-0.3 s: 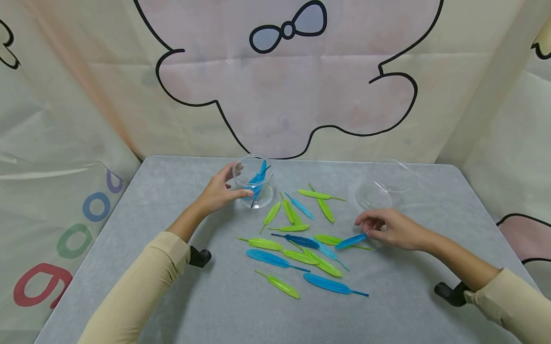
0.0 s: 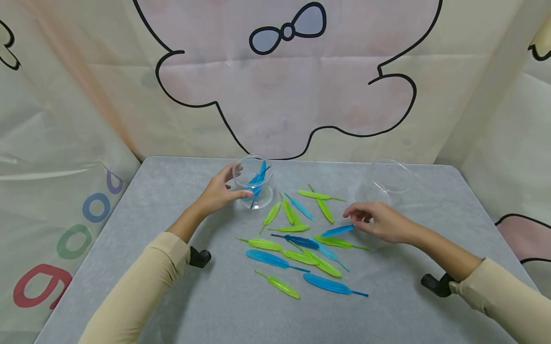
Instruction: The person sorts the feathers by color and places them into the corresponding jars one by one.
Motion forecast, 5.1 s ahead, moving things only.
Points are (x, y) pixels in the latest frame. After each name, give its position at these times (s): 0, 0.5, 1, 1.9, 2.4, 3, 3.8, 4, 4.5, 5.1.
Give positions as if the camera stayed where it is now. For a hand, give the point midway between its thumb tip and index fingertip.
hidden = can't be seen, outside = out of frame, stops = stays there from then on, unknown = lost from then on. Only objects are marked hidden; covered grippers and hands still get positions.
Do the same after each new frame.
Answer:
blue feather: (337, 231) (321, 217) (306, 197) (287, 165) (276, 160) (261, 174) (261, 193) (261, 193) (261, 193) hidden
right hand: (353, 224) (335, 208) (319, 189) (302, 154) (288, 148) (268, 161) (272, 164) (280, 162) (297, 175) (307, 200)

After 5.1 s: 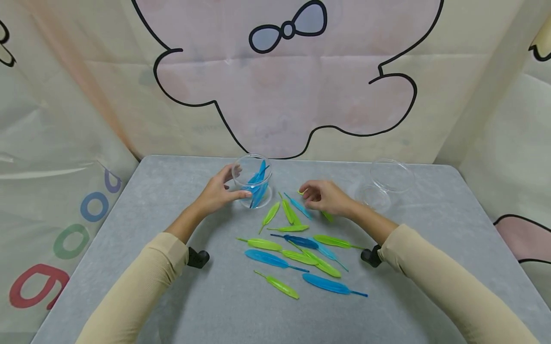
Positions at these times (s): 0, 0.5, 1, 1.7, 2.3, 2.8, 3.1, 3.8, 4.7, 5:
light blue feather: (298, 206) (298, 206) (298, 205) (296, 204) (295, 204) (294, 200) (294, 191) (298, 173) (289, 158) (277, 163)
right hand: (306, 200) (307, 208) (307, 211) (307, 209) (307, 208) (306, 203) (308, 195) (312, 175) (304, 158) (291, 161)

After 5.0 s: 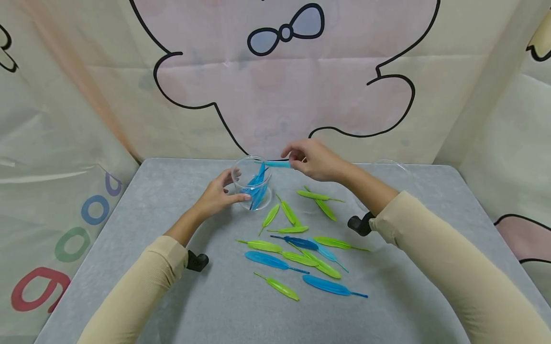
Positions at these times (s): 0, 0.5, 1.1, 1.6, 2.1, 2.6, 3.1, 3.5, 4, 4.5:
light blue feather: (276, 164) (259, 172) (255, 181) (256, 182) hidden hidden hidden hidden hidden hidden
right hand: (290, 162) (271, 168) (260, 173) (264, 170) (290, 183) (308, 211) (309, 228) (308, 233) stops

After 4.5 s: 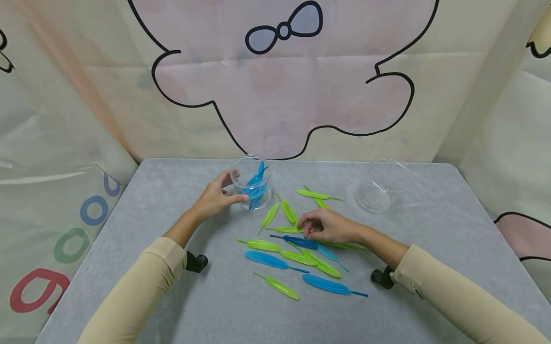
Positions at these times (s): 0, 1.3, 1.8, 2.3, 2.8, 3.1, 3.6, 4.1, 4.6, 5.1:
light blue feather: (328, 254) (322, 240) (317, 224) (315, 212) (308, 193) (302, 178) (289, 164) (277, 150) (269, 154) (264, 165)
dark blue feather: (299, 243) (296, 229) stops
right hand: (306, 235) (306, 215) (307, 202) (306, 190) (301, 169) (298, 155) (288, 138) (281, 124) (274, 126) (266, 144)

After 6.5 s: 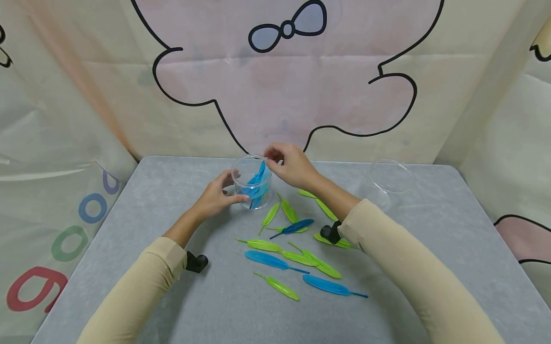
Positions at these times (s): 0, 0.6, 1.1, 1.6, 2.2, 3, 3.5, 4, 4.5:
dark blue feather: (294, 227) (294, 227) (294, 227) (295, 227) (294, 227) (294, 216) (292, 196) (291, 178) (289, 160)
right hand: (269, 161) (296, 186) (307, 211) (311, 218) (311, 219) (309, 204) (308, 184) (308, 166) (306, 147)

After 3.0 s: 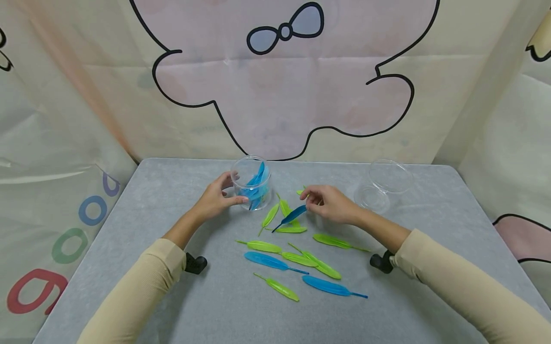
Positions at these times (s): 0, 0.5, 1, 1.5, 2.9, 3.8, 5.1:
dark blue feather: (293, 216) (291, 196) (289, 178) (287, 161) (263, 173) (256, 187) (256, 192)
right hand: (308, 204) (307, 184) (306, 166) (305, 147) (274, 157) (266, 171) (297, 251)

